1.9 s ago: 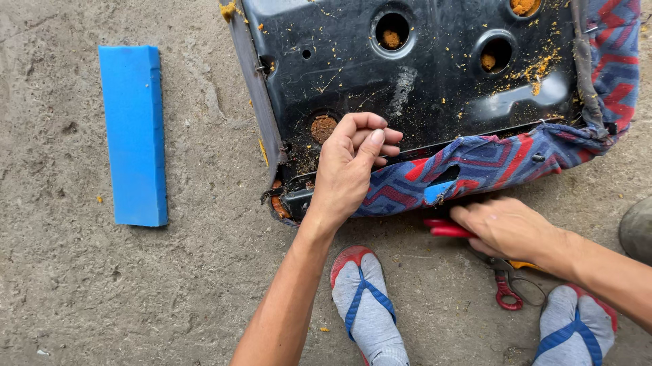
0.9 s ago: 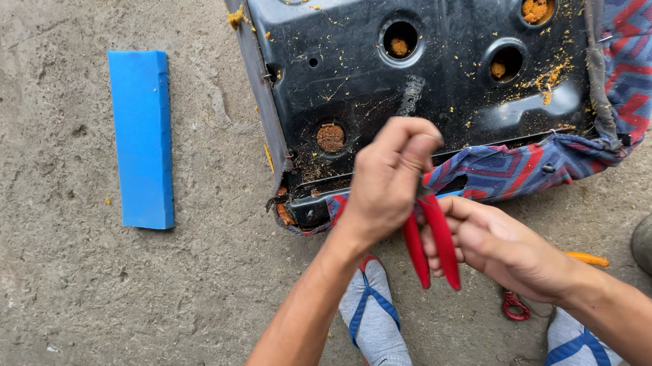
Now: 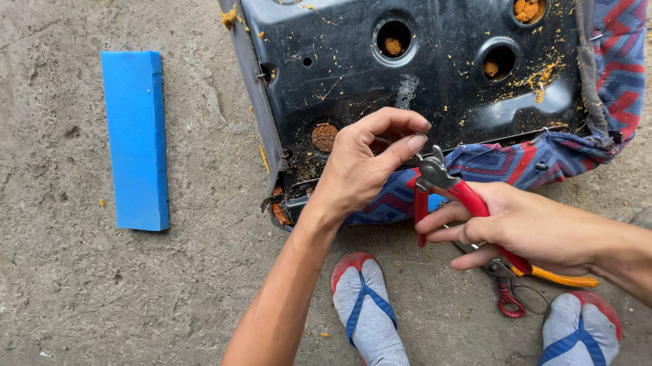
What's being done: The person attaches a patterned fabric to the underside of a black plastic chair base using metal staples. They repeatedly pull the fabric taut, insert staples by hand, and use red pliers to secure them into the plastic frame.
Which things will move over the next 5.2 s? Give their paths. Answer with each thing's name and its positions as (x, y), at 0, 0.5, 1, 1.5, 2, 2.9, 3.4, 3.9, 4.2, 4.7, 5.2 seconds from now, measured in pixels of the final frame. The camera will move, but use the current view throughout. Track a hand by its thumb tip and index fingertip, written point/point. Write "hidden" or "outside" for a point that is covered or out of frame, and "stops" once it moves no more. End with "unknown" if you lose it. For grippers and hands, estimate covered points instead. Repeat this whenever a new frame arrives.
red-handled pliers: (450, 198) (465, 192) (469, 198) (473, 206) (470, 207) (476, 214) (571, 82) (478, 63) (469, 70) (492, 59) (492, 59)
blue and red patterned fabric: (499, 165) (499, 165) (499, 165) (499, 165) (499, 165) (499, 165) (488, 172) (482, 176) (475, 176) (522, 156) (518, 160)
small metal staple: (421, 155) (447, 141) (454, 149) (466, 158) (463, 159) (466, 171) (496, 46) (438, 47) (432, 58) (443, 45) (443, 45)
left hand: (420, 141)/(425, 125) (440, 145)/(444, 120) (449, 155)/(456, 130) (458, 164)/(472, 132) (458, 165)/(474, 131) (460, 179)/(480, 143) (392, 185)/(372, 171) (393, 204)/(374, 191) (390, 190)/(373, 186) (403, 178)/(385, 181) (387, 213)/(371, 166)
right hand: (462, 227)/(434, 205) (498, 242)/(449, 201) (491, 252)/(448, 205) (495, 252)/(469, 226) (494, 252)/(453, 202) (508, 266)/(460, 230) (563, 117)/(531, 48) (470, 98)/(497, 34) (454, 105)/(489, 31) (419, 191)/(416, 166) (420, 178)/(423, 170)

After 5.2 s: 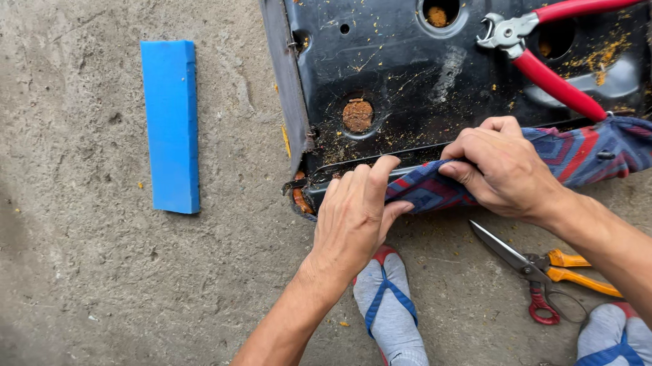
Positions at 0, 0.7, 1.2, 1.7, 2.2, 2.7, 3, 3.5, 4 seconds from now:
blue and red patterned fabric: (555, 155) (532, 157) (518, 159) (507, 161) (511, 162) (521, 166) (451, 185) (452, 181) (576, 146)
left hand: (409, 205)/(394, 156) (372, 181)/(361, 159) (371, 175)/(369, 151) (341, 225)/(322, 211) (334, 220)/(319, 214) (393, 200)/(381, 160) (389, 179)/(390, 155) (391, 177)/(387, 170) (439, 183)/(409, 163)
right hand: (445, 170)/(449, 163) (405, 201)/(408, 160) (382, 192)/(390, 188) (389, 192)/(393, 191) (387, 182)/(392, 183) (383, 182)/(390, 179) (425, 171)/(416, 148) (459, 169)/(465, 156) (455, 158)/(464, 149)

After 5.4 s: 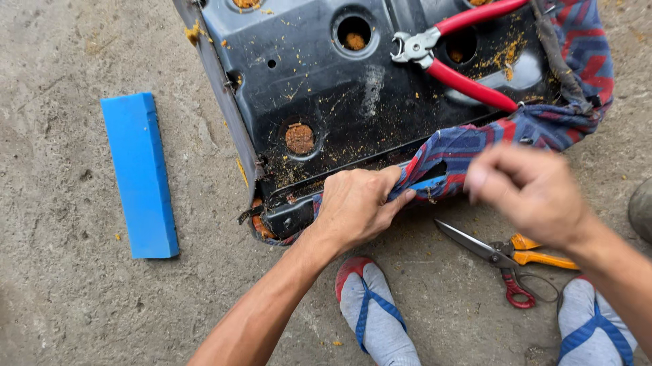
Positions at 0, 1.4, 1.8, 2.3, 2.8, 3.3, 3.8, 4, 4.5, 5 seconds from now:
blue and red patterned fabric: (469, 153) (481, 143) (477, 141) (472, 137) (480, 140) (482, 145) (477, 148) (478, 147) (471, 150) (470, 148)
left hand: (414, 193)/(402, 181) (383, 184)/(356, 181) (345, 198)/(324, 202) (338, 194)/(325, 198) (384, 207)/(357, 198) (374, 189)/(353, 202) (367, 191)/(349, 180) (363, 184)/(345, 188) (362, 177)/(341, 188) (355, 178)/(336, 183)
right hand: (472, 178)/(469, 186) (403, 168)/(402, 159) (401, 167)/(401, 159) (376, 188)/(379, 176) (380, 184)/(381, 177) (373, 173)/(376, 167) (369, 168)/(373, 161) (371, 167)/(370, 152) (375, 179)/(371, 167) (365, 165)/(367, 152)

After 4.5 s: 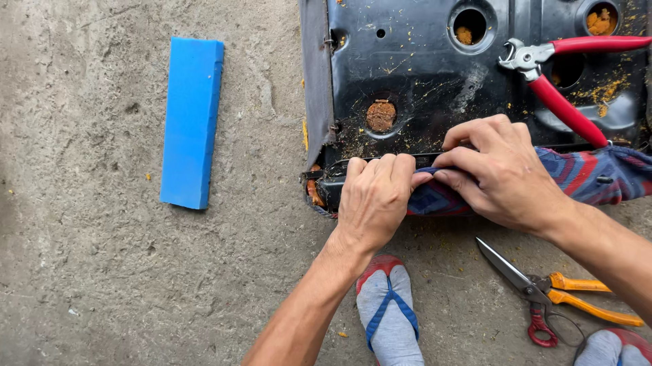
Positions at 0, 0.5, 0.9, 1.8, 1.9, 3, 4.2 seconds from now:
red-handled pliers: (554, 69) (554, 69) (554, 69) (554, 69) (554, 69) (456, 104) (452, 215)
blue and red patterned fabric: (560, 173) (560, 171) (551, 171) (528, 178) (493, 183) (440, 167) (473, 144)
small metal staple: (503, 53) (503, 53) (503, 53) (503, 53) (503, 53) (409, 151) (413, 171)
left hand: (431, 174)/(406, 179) (425, 172)/(403, 173) (413, 166)/(394, 172) (395, 164)/(386, 156) (395, 164)/(387, 154) (389, 165)/(385, 160) (397, 167)/(387, 163)
right hand: (441, 179)/(442, 166) (435, 163)/(442, 151) (428, 161)/(435, 153) (415, 152)/(428, 146) (464, 121)/(477, 106) (462, 151)/(415, 113) (439, 189)/(411, 213)

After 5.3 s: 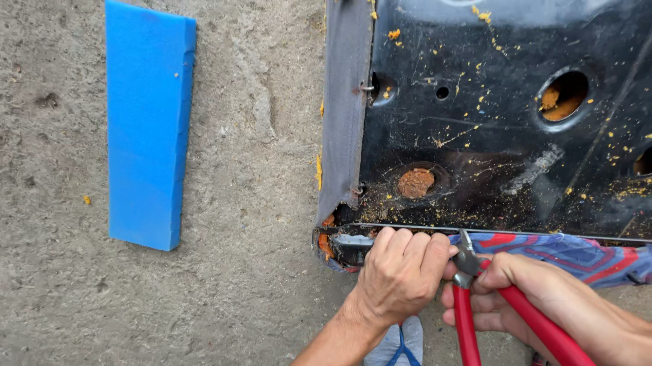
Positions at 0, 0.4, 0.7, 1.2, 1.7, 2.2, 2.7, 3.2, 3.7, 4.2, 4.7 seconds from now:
red-handled pliers: (486, 290) (490, 284) (497, 276) (501, 280) (519, 292) (601, 352) (567, 317) (617, 359) stops
blue and red patterned fabric: (555, 252) (589, 251) (619, 246) (568, 238) (502, 244) (602, 305) (591, 295) (545, 294) (538, 304) (538, 297) (552, 301)
left hand: (456, 253)/(441, 248) (455, 247)/(440, 248) (449, 247)/(436, 241) (445, 238)/(437, 232) (449, 244)/(439, 234) (497, 283)/(490, 263) (512, 286)/(510, 257) (522, 260)/(508, 252) (517, 268)/(508, 257) (519, 249)/(507, 246) (522, 251)/(513, 248)
right hand: (480, 279)/(454, 288) (479, 260)/(464, 282) (489, 262)/(463, 285) (490, 274)/(464, 277) (493, 280)/(474, 281) (573, 353)/(565, 331) (559, 329)/(567, 302) (556, 293)/(574, 264) (532, 270)/(536, 253) (530, 247)/(540, 243) (536, 257)/(538, 244)

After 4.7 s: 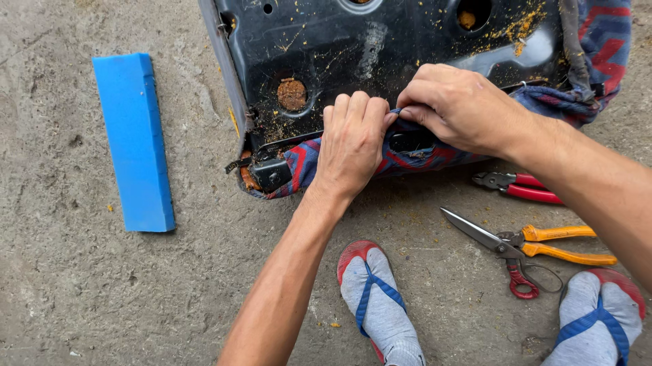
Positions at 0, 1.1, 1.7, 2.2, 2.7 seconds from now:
blue and red patterned fabric: (438, 153) (401, 135) (407, 132) (380, 134) (439, 114)
left hand: (393, 116)/(384, 115) (383, 126)/(371, 117) (382, 118)/(371, 111) (308, 136)/(289, 127) (315, 159)/(291, 139)
right hand: (405, 116)/(405, 105) (400, 127)/(401, 105) (396, 109)/(398, 100) (399, 112)/(402, 104) (347, 138)/(343, 123)

